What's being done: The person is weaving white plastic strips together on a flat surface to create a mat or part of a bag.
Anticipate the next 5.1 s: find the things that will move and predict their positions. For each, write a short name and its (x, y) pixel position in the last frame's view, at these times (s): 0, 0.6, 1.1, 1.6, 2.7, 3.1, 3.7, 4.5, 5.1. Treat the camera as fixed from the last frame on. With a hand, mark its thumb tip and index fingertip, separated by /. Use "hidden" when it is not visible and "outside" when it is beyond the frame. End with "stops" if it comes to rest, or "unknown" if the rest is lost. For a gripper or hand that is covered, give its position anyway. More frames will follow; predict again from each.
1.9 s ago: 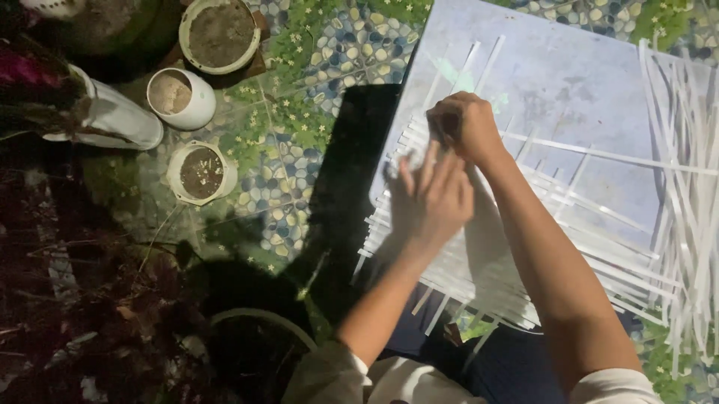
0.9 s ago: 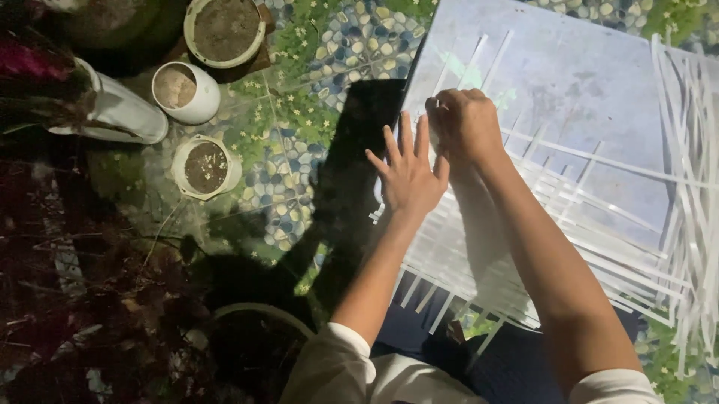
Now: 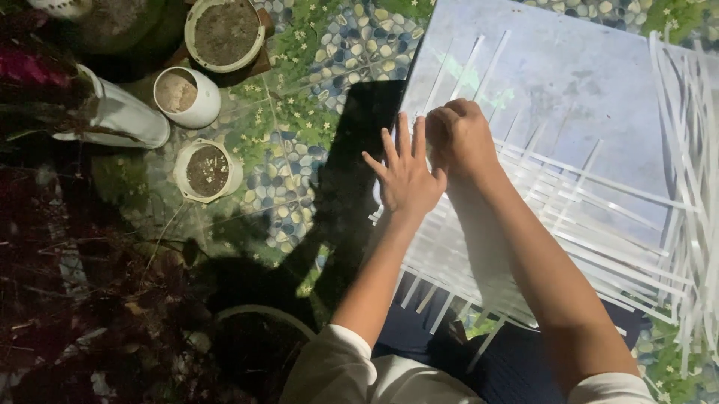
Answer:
single white plastic strip: (545, 162) (550, 164) (549, 167) (559, 163) (561, 171) (551, 168) (558, 149) (564, 151) (569, 152)
left hand: (438, 169)/(421, 120) (439, 164)/(422, 119) (443, 153)/(421, 119) (444, 157)/(421, 124) (493, 173)/(484, 138) stops
right hand: (438, 129)/(435, 117) (445, 133)/(440, 119) (489, 158)/(489, 142) (487, 156)/(492, 139) (583, 205)/(602, 185) (600, 193)/(601, 185) (604, 138)/(608, 137) (614, 151)/(603, 140) (612, 144)/(595, 143)

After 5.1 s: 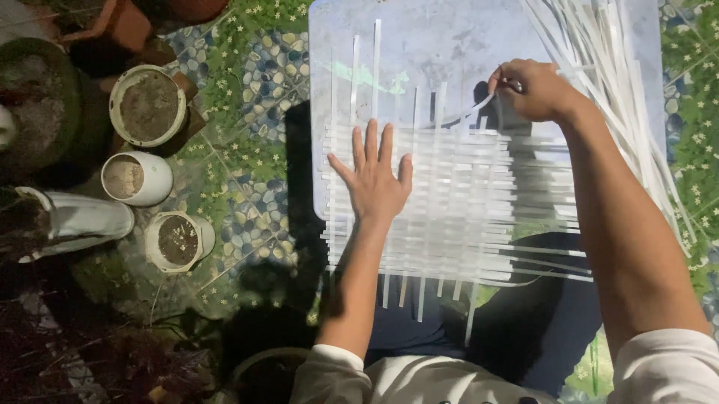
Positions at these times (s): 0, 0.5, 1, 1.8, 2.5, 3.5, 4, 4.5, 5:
single white plastic strip: (474, 109) (477, 115) (479, 115) (486, 120) (471, 129) (462, 127) stops
right hand: (506, 88)/(492, 93) (498, 97)/(485, 103) (493, 86)/(492, 87) (507, 98)/(513, 111) (513, 136)/(506, 125) (441, 142)/(451, 127) (441, 144)/(448, 126) (442, 146)/(451, 131) (525, 278)/(523, 280)

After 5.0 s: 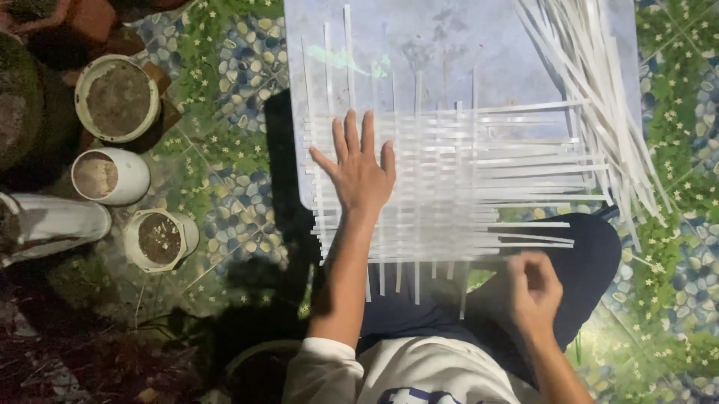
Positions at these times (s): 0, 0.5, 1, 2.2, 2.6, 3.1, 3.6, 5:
woven white plastic strip mat: (412, 187) (416, 191) (417, 179) (404, 144) stops
single white plastic strip: (449, 111) (449, 111) (451, 98) (430, 65) (433, 63) (433, 61) (435, 59) (448, 59)
left hand: (389, 143)/(369, 115) (390, 144)/(370, 118) (384, 135)/(365, 109) (375, 104)/(355, 78) stops
right hand: (513, 260)/(511, 262) (471, 254)/(477, 247) (480, 254)/(477, 244) (416, 115)/(442, 78) (416, 114)/(441, 74) (409, 94)/(425, 56) (408, 95)/(427, 60) (486, 128)/(513, 93)

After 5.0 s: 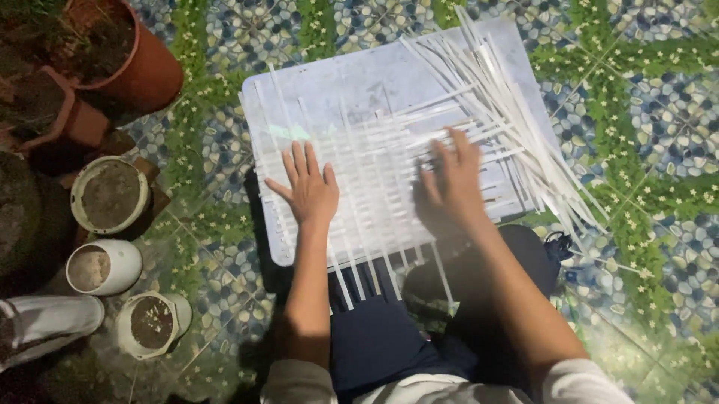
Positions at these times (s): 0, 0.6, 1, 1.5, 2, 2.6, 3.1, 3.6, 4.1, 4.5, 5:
woven white plastic strip mat: (359, 191) (359, 191) (355, 202) (350, 190) (350, 178) stops
single white plastic strip: (376, 119) (376, 119) (368, 132) (367, 120) (366, 104) (371, 109) stops
left hand: (328, 164)/(308, 146) (347, 193)/(326, 170) (317, 224)/(293, 200) (307, 215)/(283, 195) (312, 202)/(290, 181) (314, 207)/(290, 187) (361, 164)/(348, 136) (363, 173)/(349, 142) stops
right hand: (423, 171)/(434, 141) (423, 246)/(427, 215) (363, 225)/(372, 187) (354, 211)/(365, 176) (350, 193)/(364, 160) (353, 200)/(366, 166) (360, 193)/(372, 163) (459, 81)/(466, 74) (463, 76)/(465, 71) (472, 71)/(465, 73) (462, 73)/(463, 65)

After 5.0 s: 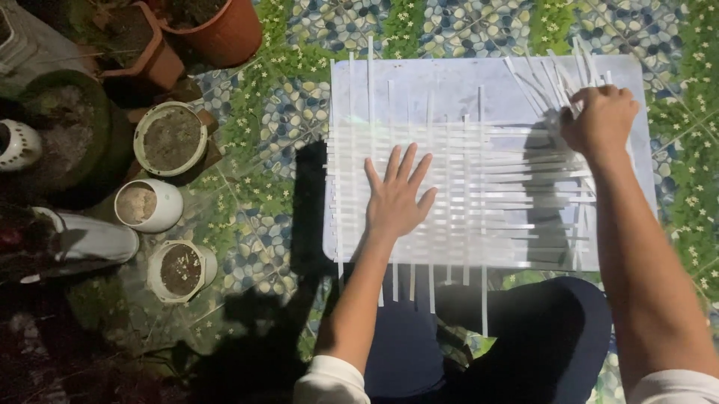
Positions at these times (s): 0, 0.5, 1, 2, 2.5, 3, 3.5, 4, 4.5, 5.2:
left hand: (436, 189)/(429, 153) (435, 190)/(430, 156) (434, 188)/(427, 155) (433, 189)/(426, 154) (433, 189)/(427, 156) (433, 188)/(429, 156) (438, 155)/(428, 124) stops
right hand: (564, 109)/(567, 100) (433, 181)/(451, 141) (459, 271)/(462, 267) (444, 284)/(442, 286) (445, 282)/(445, 295) (435, 299)/(425, 304) (466, 159)/(468, 148) (457, 117)/(450, 113) (456, 118)/(451, 111) (454, 103)/(453, 102)

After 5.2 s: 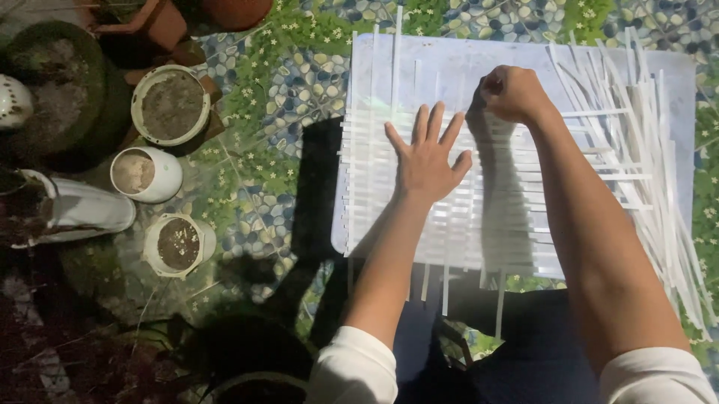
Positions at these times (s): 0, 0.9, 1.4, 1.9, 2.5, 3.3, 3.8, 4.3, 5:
single white plastic strip: (490, 114) (490, 114) (490, 114) (490, 114) (490, 114) (490, 114) (490, 114) (490, 114) (480, 136)
left hand: (466, 151)/(460, 112) (469, 151)/(460, 112) (467, 150)/(459, 112) (467, 151)/(459, 112) (466, 150)/(459, 113) (468, 150)/(460, 113) (468, 155)/(462, 117) (481, 157)/(472, 121) (485, 174)/(476, 139)
right hand: (485, 92)/(484, 92) (505, 108)/(506, 105) (502, 104)/(502, 105) (502, 94)/(505, 95) (502, 90)/(504, 90) (511, 87)/(508, 87) (497, 172)/(512, 138) (478, 192)/(498, 162) (564, 123)/(572, 118)

